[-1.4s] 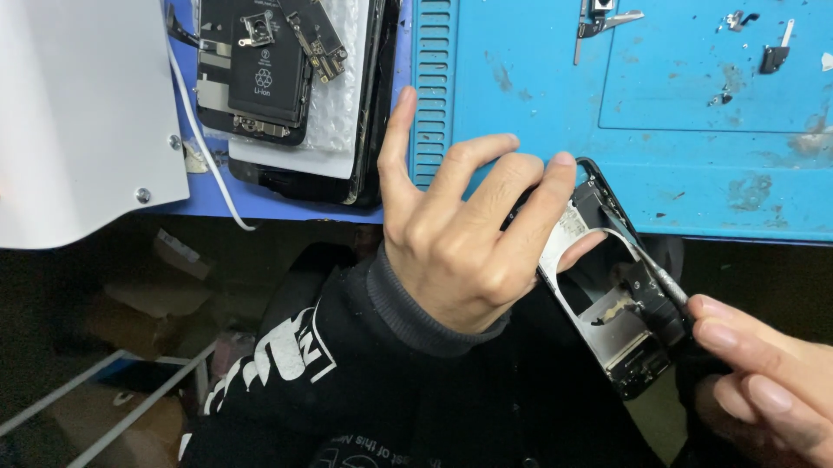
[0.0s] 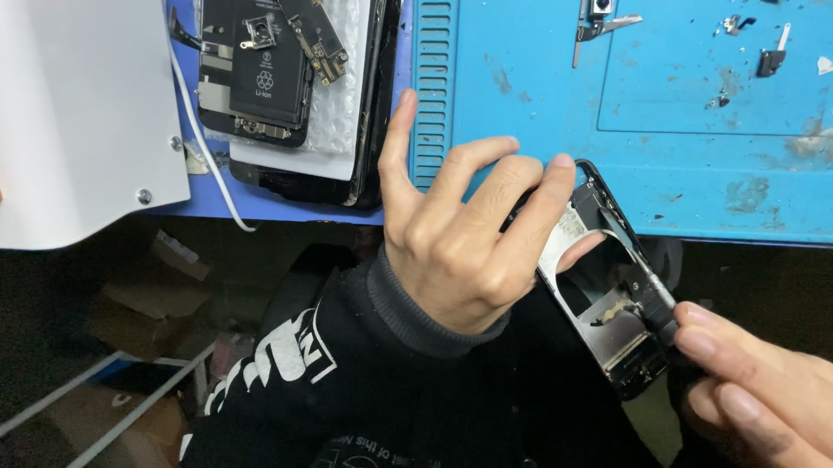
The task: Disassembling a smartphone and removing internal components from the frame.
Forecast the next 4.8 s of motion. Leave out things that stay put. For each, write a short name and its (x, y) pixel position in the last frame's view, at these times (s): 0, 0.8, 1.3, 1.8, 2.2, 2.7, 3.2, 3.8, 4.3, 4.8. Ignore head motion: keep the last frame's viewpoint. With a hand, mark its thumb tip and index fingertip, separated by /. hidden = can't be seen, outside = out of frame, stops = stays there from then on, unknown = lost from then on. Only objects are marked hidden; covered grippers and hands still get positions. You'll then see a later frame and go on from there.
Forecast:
metal pry tool: (662, 291) (628, 293) (663, 297) (666, 289) (657, 293) (636, 291) (659, 291) (649, 290) (651, 293) (669, 284)
right hand: (743, 392)/(706, 336) (660, 374)/(654, 336) (757, 399)/(715, 344) (765, 388)/(733, 335) (740, 399)/(705, 341) (670, 381)/(658, 336) (735, 398)/(716, 354) (714, 389)/(686, 337) (722, 392)/(696, 343) (768, 397)/(728, 337)

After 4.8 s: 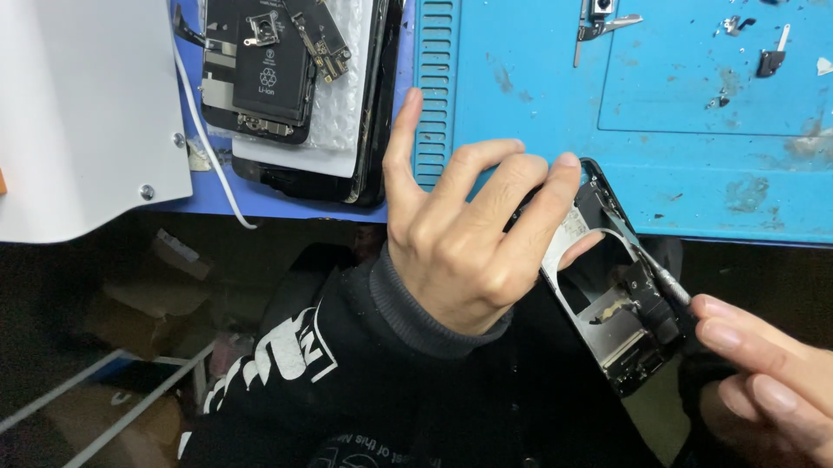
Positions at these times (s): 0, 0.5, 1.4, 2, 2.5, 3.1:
metal pry tool: (672, 285) (655, 289) (617, 289) (639, 283) (626, 287) (618, 286)
left hand: (594, 228)/(563, 161) (591, 227)/(566, 161) (580, 227)/(561, 165) (585, 231)/(561, 166) (581, 231)/(564, 163) (577, 230)/(560, 163)
right hand: (770, 399)/(730, 338) (717, 386)/(690, 333) (618, 364)/(637, 364) (666, 374)/(681, 361) (635, 374)/(645, 360) (621, 363)/(636, 362)

